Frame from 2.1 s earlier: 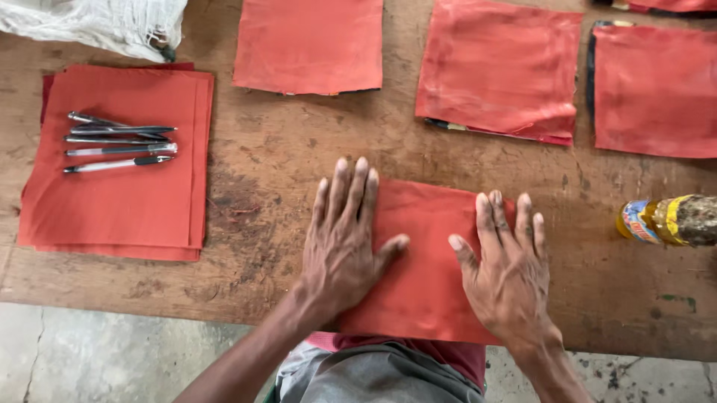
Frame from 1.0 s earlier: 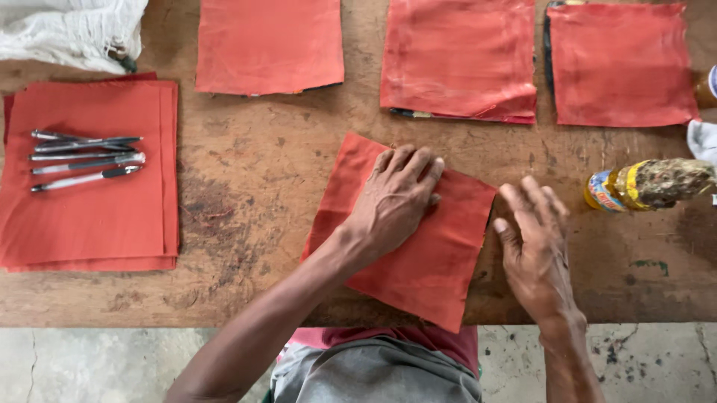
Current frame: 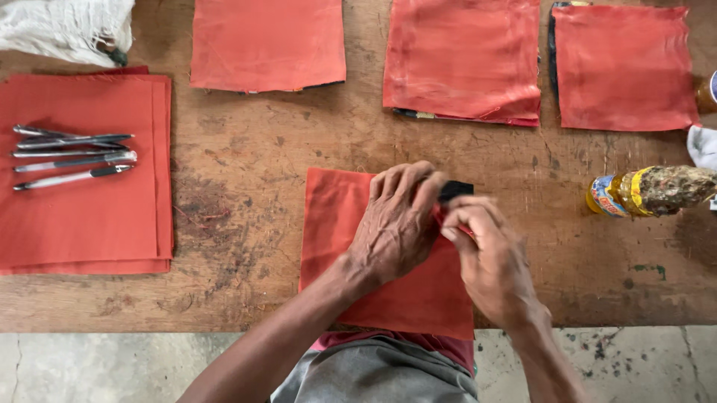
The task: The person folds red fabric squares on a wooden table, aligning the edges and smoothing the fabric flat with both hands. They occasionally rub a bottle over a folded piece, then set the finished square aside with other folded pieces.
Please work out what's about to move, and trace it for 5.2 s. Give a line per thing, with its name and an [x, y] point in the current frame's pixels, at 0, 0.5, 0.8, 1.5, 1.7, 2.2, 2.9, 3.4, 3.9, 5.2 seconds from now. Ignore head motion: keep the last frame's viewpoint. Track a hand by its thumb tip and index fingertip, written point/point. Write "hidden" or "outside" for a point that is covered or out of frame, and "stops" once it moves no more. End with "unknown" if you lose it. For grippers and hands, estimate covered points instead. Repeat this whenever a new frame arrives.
red fabric square with patchwork backing: [388, 255] [393, 261] [396, 252] [404, 249] [407, 249] [411, 253] [406, 246] [400, 244] [400, 243] [409, 240]
left hand: [431, 217]/[439, 179] [440, 193]/[444, 182] [441, 179]/[449, 148] [454, 173]/[455, 124] [451, 173]/[453, 131] [459, 173]/[456, 139] [453, 266]/[467, 225] [478, 276]/[467, 205] [504, 252]/[493, 199] [409, 168]/[411, 153]
right hand: [445, 226]/[450, 222] [473, 197]/[474, 160] [461, 196]/[480, 151] [478, 176]/[492, 147] [481, 176]/[495, 146] [482, 180]/[497, 149] [476, 177]/[486, 156] [478, 173]/[493, 148] [503, 150]/[492, 149] [440, 144]/[432, 144]

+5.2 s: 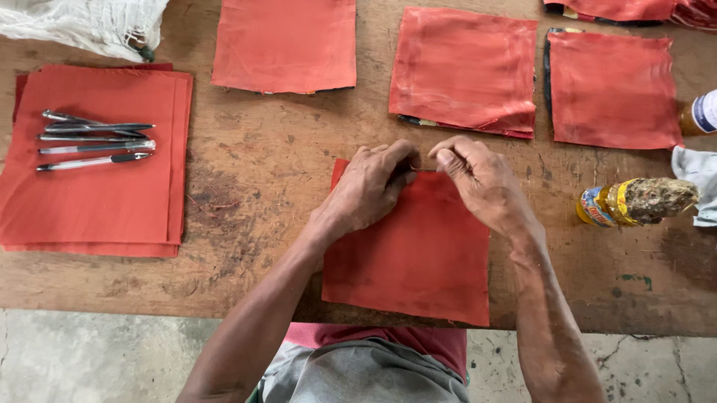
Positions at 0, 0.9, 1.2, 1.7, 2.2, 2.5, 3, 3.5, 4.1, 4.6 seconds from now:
red fabric square with patchwork backing: [408, 242] [405, 244] [404, 241] [404, 244] [403, 243] [402, 242] [400, 245] [399, 242] [401, 244] [398, 223]
left hand: [411, 174]/[413, 161] [433, 184]/[429, 171] [387, 164]/[395, 143] [393, 172]/[382, 127] [390, 173]/[381, 133] [391, 172]/[383, 133] [393, 231]/[397, 201] [404, 235]/[383, 184] [394, 226]/[339, 158] [438, 252]/[428, 188]
right hand: [440, 153]/[433, 154] [448, 151]/[437, 155] [440, 163]/[446, 152] [434, 176]/[451, 151] [429, 179]/[446, 159] [427, 180]/[444, 158] [439, 231]/[418, 185] [419, 232]/[416, 193] [463, 230]/[506, 185] [575, 192]/[626, 181]

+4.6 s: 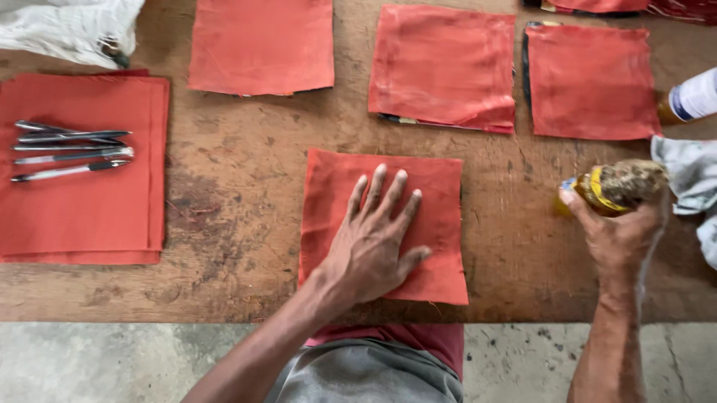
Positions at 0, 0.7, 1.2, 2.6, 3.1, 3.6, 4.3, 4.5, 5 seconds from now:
red fabric square with patchwork backing: [383, 226] [386, 223] [388, 221] [390, 224] [388, 225] [384, 240] [372, 242] [360, 234] [359, 233]
yellow bottle with crusted top: [611, 188] [472, 194] [472, 202] [526, 321] [448, 163] [453, 191] [432, 150] [476, 200] [479, 193]
left hand: [424, 254]/[413, 190] [429, 283]/[408, 177] [433, 283]/[408, 172] [402, 282]/[422, 214] [420, 255]/[381, 164] [414, 272]/[378, 175] [386, 286]/[376, 186] [370, 274]/[373, 197] [400, 268]/[371, 193]
right hand: [560, 188]/[611, 176] [438, 208]/[484, 169] [432, 201]/[455, 173] [475, 322]/[527, 288] [419, 189]/[440, 166] [416, 203]/[453, 163] [401, 172]/[421, 139] [444, 227]/[478, 183] [441, 210]/[457, 177]

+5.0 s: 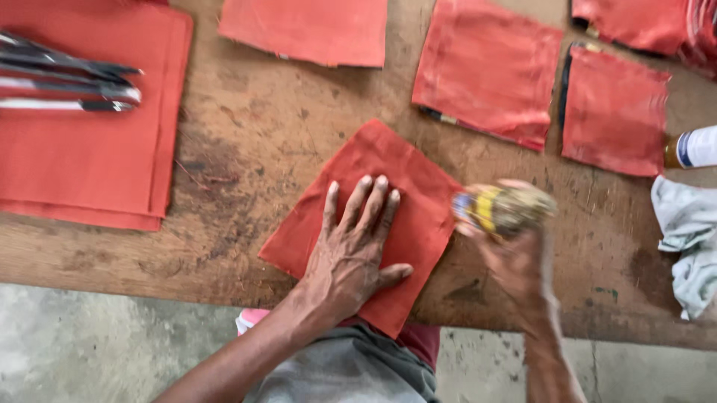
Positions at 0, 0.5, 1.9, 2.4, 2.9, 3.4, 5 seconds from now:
red fabric square with patchwork backing: [372, 229] [376, 234] [374, 227] [374, 226] [341, 244] outside outside
yellow bottle with crusted top: [501, 209] [405, 122] [231, 172] [246, 181] [556, 209] [580, 212] [627, 208]
red fabric square: [633, 22] [633, 22] [633, 22] [633, 22] [633, 22] [633, 22] outside
multicolored patchwork panel: [590, 30] [590, 30] [590, 30] [590, 30] [590, 30] [590, 30] outside
left hand: [408, 271]/[393, 191] [407, 278]/[394, 199] [382, 268]/[382, 223] [385, 264]/[387, 229] [332, 229]/[303, 150] outside outside
right hand: [458, 219]/[483, 189] [388, 157]/[416, 121] [284, 204]/[270, 156] [288, 219]/[274, 160] [516, 218]/[593, 169] [524, 215]/[583, 191] [538, 226]/[584, 212]

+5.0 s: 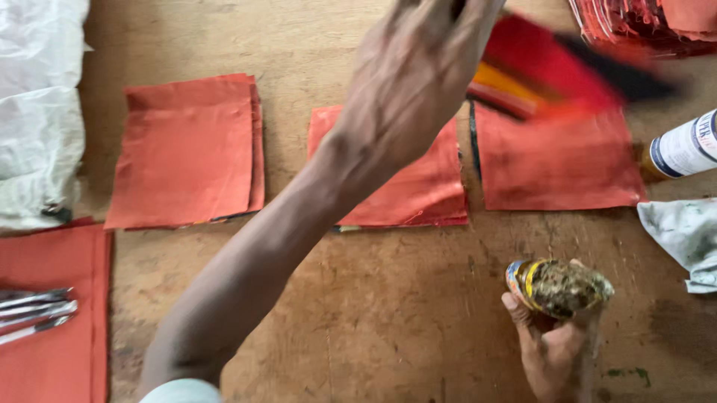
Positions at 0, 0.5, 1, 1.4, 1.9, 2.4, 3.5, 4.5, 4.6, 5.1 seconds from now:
red fabric square: [566, 76] [367, 294] [363, 283] [432, 344] [451, 335] [386, 253] [362, 308] [363, 312] stops
multicolored patchwork panel: [555, 67] [287, 383] [264, 391] [301, 375] [228, 345] stops
left hand: [465, 39]/outside [253, 277]/[268, 263] [299, 389]/[279, 348] outside/[310, 359] outside/[373, 322] [282, 294]/[256, 252] outside/[268, 368] outside/[269, 377] outside/[268, 377] outside/[265, 381]
right hand: [511, 296]/[564, 263] [504, 312]/[570, 268] [352, 399]/[342, 353] [459, 371]/[438, 322] [524, 385]/[506, 323] [449, 321]/[449, 307] outside/[452, 363] outside/[455, 366] stops

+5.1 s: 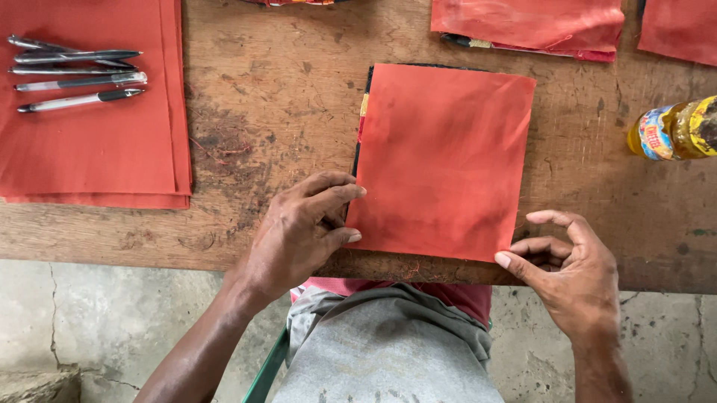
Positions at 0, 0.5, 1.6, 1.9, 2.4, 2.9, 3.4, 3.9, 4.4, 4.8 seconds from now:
red fabric square: [439, 162] [440, 163] [430, 167] [436, 175] [423, 163] [425, 159] [426, 161] [416, 160] [423, 164] [421, 167]
left hand: [356, 235]/[360, 193] [345, 226]/[361, 188] [437, 265]/[423, 206] [434, 116]/[434, 69] [387, 79]/[378, 39] [384, 76]/[377, 15] [393, 69]/[374, 13] [383, 78]/outside [386, 81]/[369, 19] [384, 77]/[370, 19]
right hand: [504, 257]/[532, 220] [501, 257]/[530, 221] [462, 99]/[461, 80] [489, 106]/[485, 74] [482, 78]/[481, 43] [490, 71]/[489, 39] [481, 80]/[491, 42] [474, 78]/[487, 53] stops

